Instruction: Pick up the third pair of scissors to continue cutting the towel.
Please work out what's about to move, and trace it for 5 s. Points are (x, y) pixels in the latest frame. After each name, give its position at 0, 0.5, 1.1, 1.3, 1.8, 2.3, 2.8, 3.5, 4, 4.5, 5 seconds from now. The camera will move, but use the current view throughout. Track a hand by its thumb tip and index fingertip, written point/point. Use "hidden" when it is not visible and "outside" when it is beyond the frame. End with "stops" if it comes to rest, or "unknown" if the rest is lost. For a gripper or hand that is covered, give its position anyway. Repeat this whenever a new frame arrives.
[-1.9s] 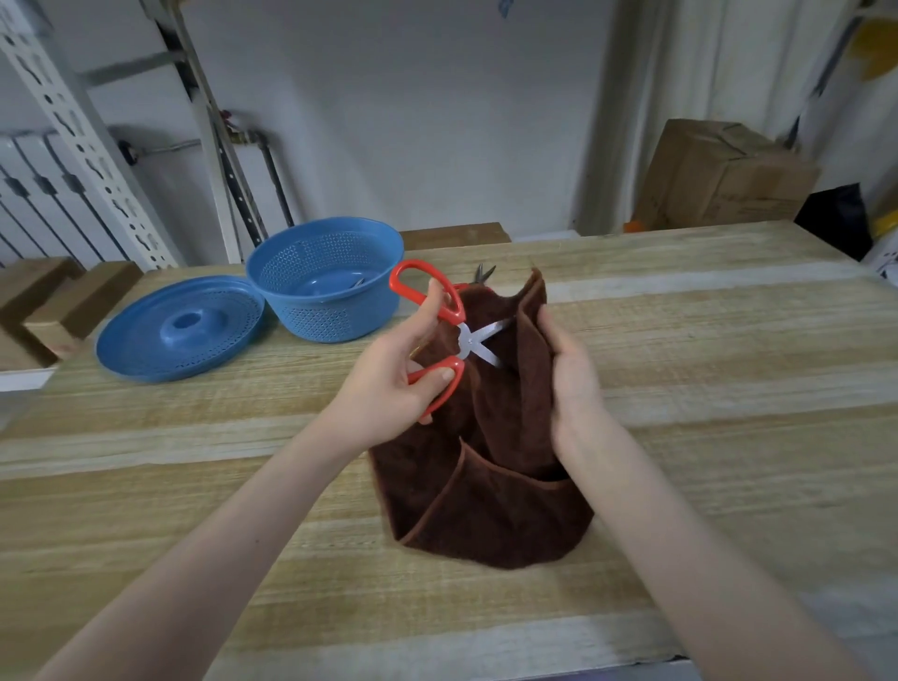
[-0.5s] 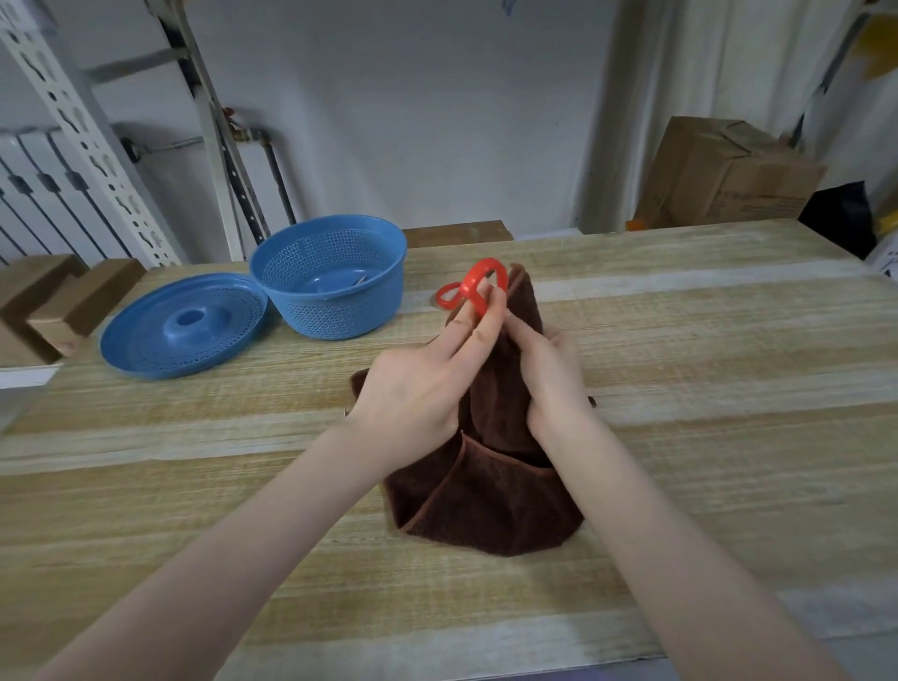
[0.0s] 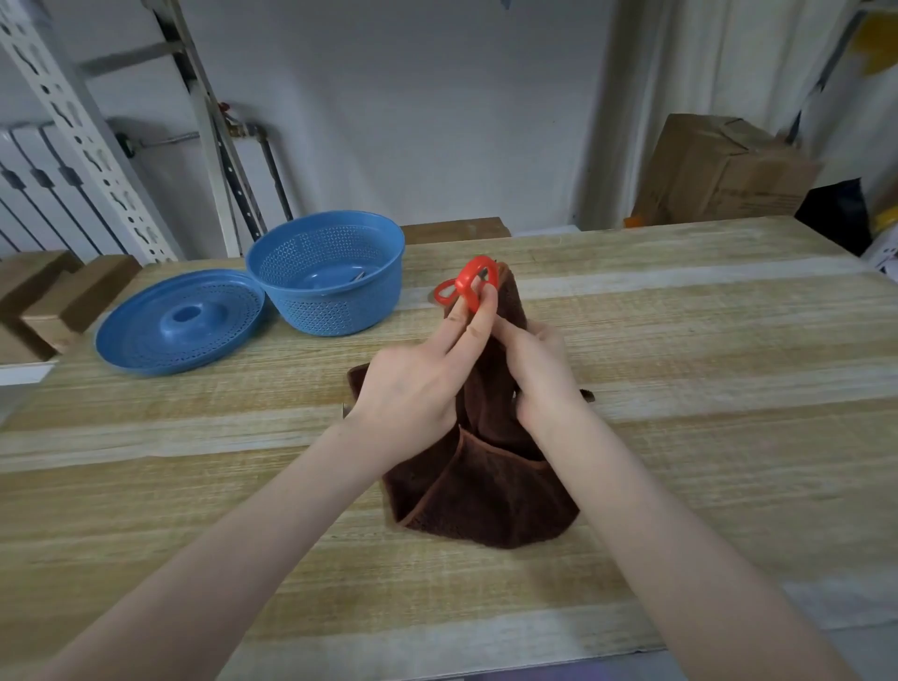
red-handled scissors: (476, 302) (475, 300) (485, 303) (460, 330) (459, 327) (454, 327) (453, 328) (449, 328) (441, 321) (452, 342) (450, 341)
brown towel: (485, 440) (486, 438) (486, 437) (492, 423) (487, 419) (488, 418) (497, 408) (484, 432) (487, 433) (487, 436) (497, 431)
left hand: (436, 387)/(485, 295) (444, 385)/(487, 292) (443, 387)/(493, 300) (443, 371)/(468, 272) (449, 358)/(445, 257) (440, 358)/(434, 260) (441, 356)/(430, 261) (439, 356)/(426, 277) (425, 354)/(413, 265) (449, 371)/(456, 278) (430, 366)/(442, 284)
right hand: (476, 309)/(468, 323) (487, 305)/(477, 334) (503, 310)/(489, 328) (531, 302)/(518, 311) (491, 306)/(478, 317) (536, 304)/(504, 317) (526, 298)/(510, 314) (484, 318)/(463, 327) (536, 311)/(509, 319) (467, 347)/(474, 345) (520, 336)/(515, 334)

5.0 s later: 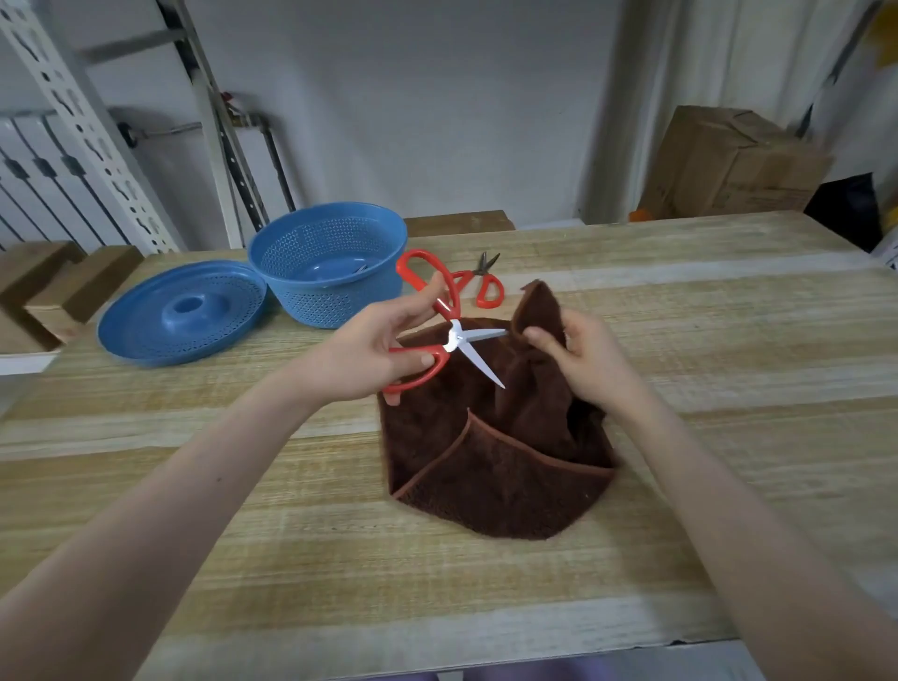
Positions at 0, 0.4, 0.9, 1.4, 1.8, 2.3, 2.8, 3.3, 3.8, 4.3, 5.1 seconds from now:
red-handled scissors: (452, 334) (450, 333) (443, 329) (444, 335) (448, 330) (450, 335) (443, 332) (428, 307) (431, 314) (430, 321) (429, 351)
brown towel: (498, 425) (488, 431) (484, 425) (487, 430) (513, 404) (501, 419) (502, 416) (499, 407) (476, 424) (492, 412) (496, 429)
left hand: (430, 359)/(444, 277) (450, 346)/(461, 284) (449, 338)/(448, 290) (461, 368)/(461, 315) (460, 381)/(438, 270) (466, 388)/(455, 271) (441, 372)/(454, 328) (392, 303)/(415, 305) (411, 311)/(419, 313) (366, 280)/(386, 305) (416, 285)/(419, 320)
right hand: (522, 330)/(517, 328) (478, 338)/(479, 311) (481, 351)/(487, 333) (468, 350)/(470, 337) (545, 268)/(537, 301) (461, 314)/(486, 336) (476, 316)/(499, 344) (531, 275)/(497, 287) (462, 320)/(449, 337) (546, 289)/(527, 308) (436, 345)/(453, 345)

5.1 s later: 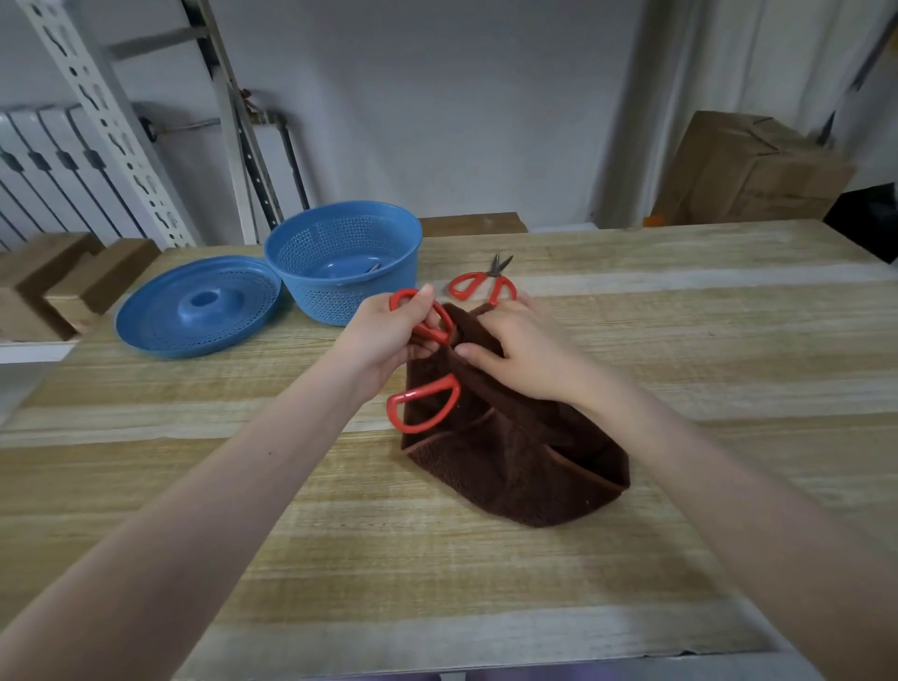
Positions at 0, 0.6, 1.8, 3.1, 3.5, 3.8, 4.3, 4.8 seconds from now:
red-handled scissors: (443, 351) (456, 334) (445, 291) (439, 300) (446, 316) (449, 325) (446, 347) (457, 345)
brown towel: (508, 431) (509, 436) (497, 434) (511, 363) (498, 397) (499, 405) (499, 420) (509, 418)
left hand: (433, 285)/(435, 320) (453, 307)/(454, 335) (409, 270)/(434, 278) (403, 270)/(423, 290) (444, 281)/(440, 325) (450, 288)/(450, 320) (448, 311)/(433, 346) (462, 308)/(460, 340)
right hand: (451, 345)/(467, 345) (459, 328)/(474, 341) (466, 312)/(465, 326) (580, 250)/(563, 267) (467, 331)/(478, 334) (475, 337)/(491, 349) (473, 357)/(484, 376) (463, 341)/(471, 350)

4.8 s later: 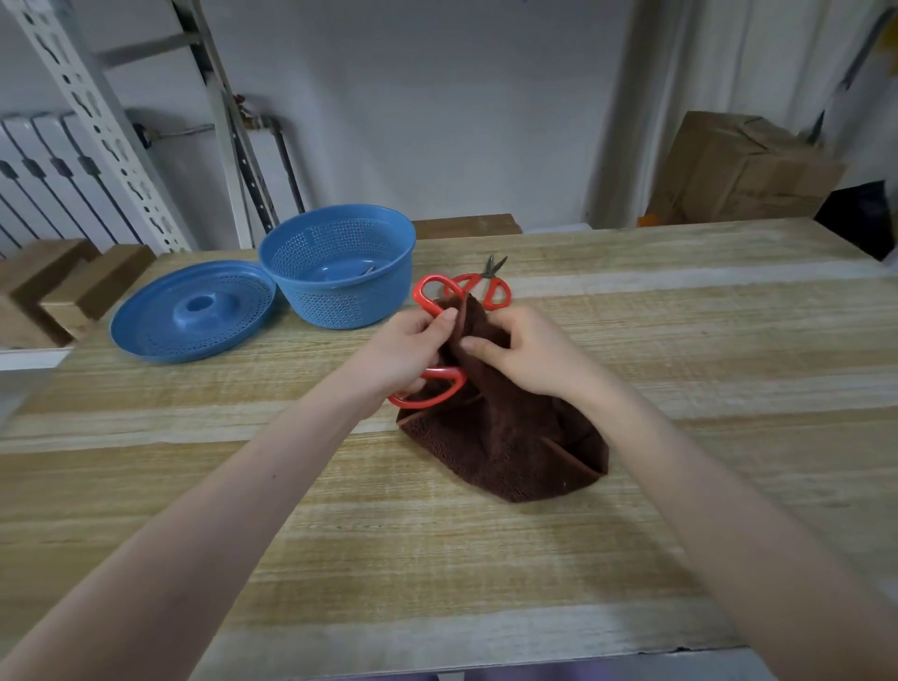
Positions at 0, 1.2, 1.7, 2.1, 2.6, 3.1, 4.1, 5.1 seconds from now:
red-handled scissors: (449, 345) (453, 347) (447, 348) (453, 362) (448, 342) (450, 339) (456, 328) (442, 302)
brown towel: (502, 417) (511, 421) (510, 418) (516, 427) (510, 416) (472, 427) (470, 414) (466, 407)
left hand: (453, 309)/(451, 341) (453, 308)/(449, 343) (442, 312)/(449, 343) (450, 323)/(458, 353) (422, 300)/(441, 331) (419, 299)/(434, 328) (425, 290)/(444, 317) (402, 269)/(423, 296)
right hand: (455, 342)/(464, 351) (473, 363)/(471, 349) (469, 345)/(475, 352) (481, 370)/(480, 372) (485, 322)/(481, 335) (476, 328)/(467, 331) (491, 299)/(474, 316) (490, 303)/(465, 315)

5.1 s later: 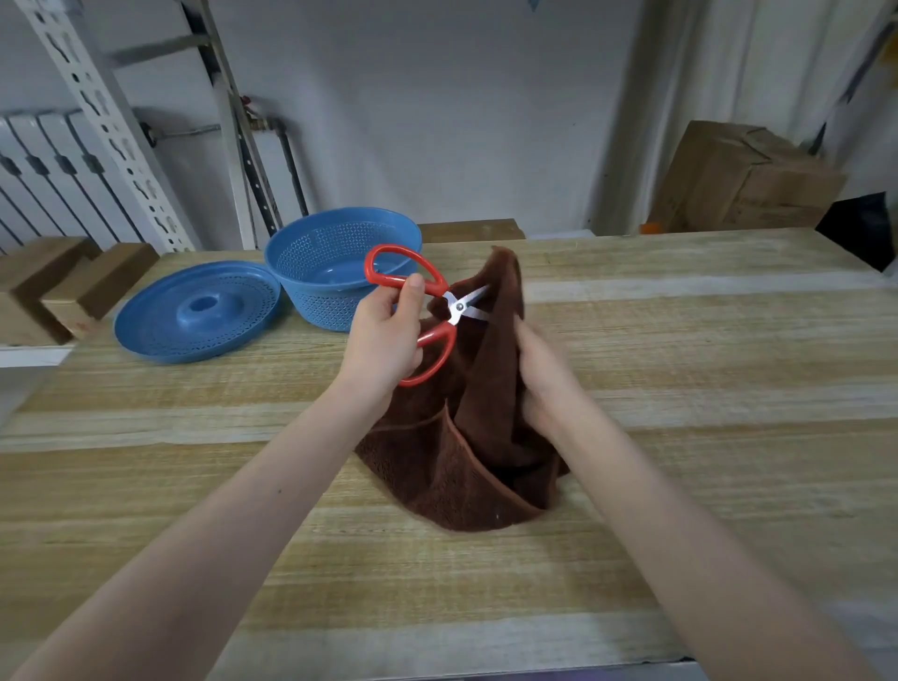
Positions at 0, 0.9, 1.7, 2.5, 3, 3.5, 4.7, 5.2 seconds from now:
red-handled scissors: (450, 307) (457, 303) (466, 299) (475, 312) (482, 313) (460, 314) (474, 326) (467, 331)
brown towel: (471, 413) (468, 418) (460, 421) (455, 427) (461, 432) (518, 393) (528, 388) (504, 409)
left hand: (412, 274)/(431, 301) (439, 290)/(448, 305) (463, 310)/(444, 285) (467, 347)/(465, 259) (476, 350)/(480, 254) (471, 364)/(467, 248) (474, 365)/(461, 249) (456, 376)/(474, 265)
right hand: (497, 308)/(472, 320) (469, 308)/(467, 311) (487, 315)/(470, 318) (483, 322)/(476, 320) (497, 324)/(498, 332) (485, 306)/(496, 305) (553, 272)/(542, 276) (483, 339)/(484, 325)

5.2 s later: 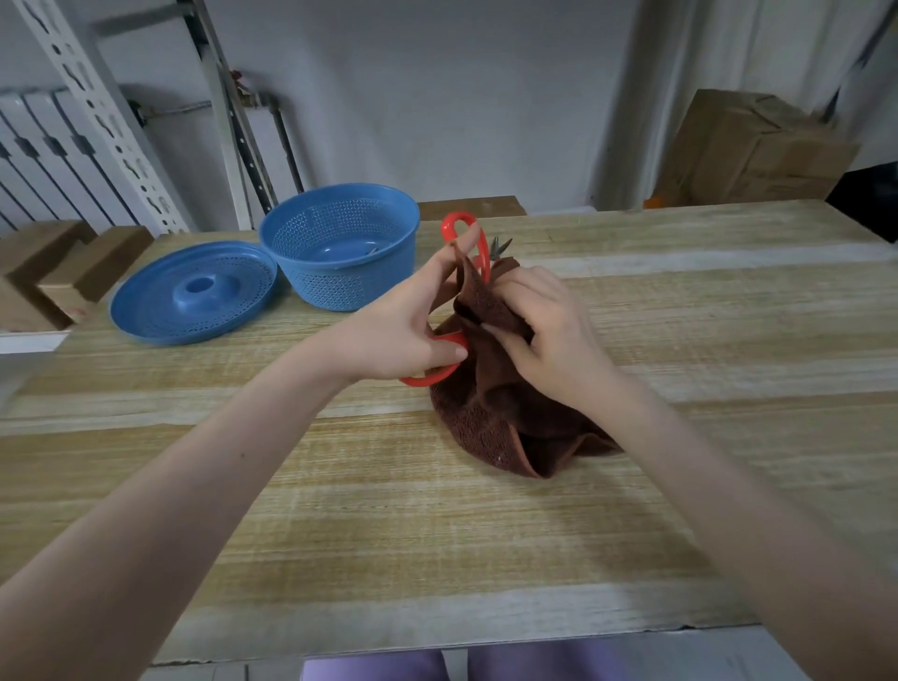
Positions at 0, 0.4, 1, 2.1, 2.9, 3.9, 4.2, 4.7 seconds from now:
brown towel: (505, 385) (523, 384) (519, 386) (520, 379) (528, 376) (532, 366) (533, 357) (513, 396)
left hand: (457, 352)/(474, 238) (452, 355)/(471, 237) (451, 346)/(468, 227) (452, 338)/(473, 226) (467, 343)/(478, 240) (452, 342)/(447, 232) (452, 333)/(447, 220) (480, 329)/(449, 266)
right hand: (483, 314)/(485, 300) (542, 310)/(513, 303) (481, 303)/(485, 313) (476, 308)/(483, 307) (493, 315)/(493, 314) (543, 285)/(536, 289) (540, 251)/(529, 280) (488, 287)/(498, 324)

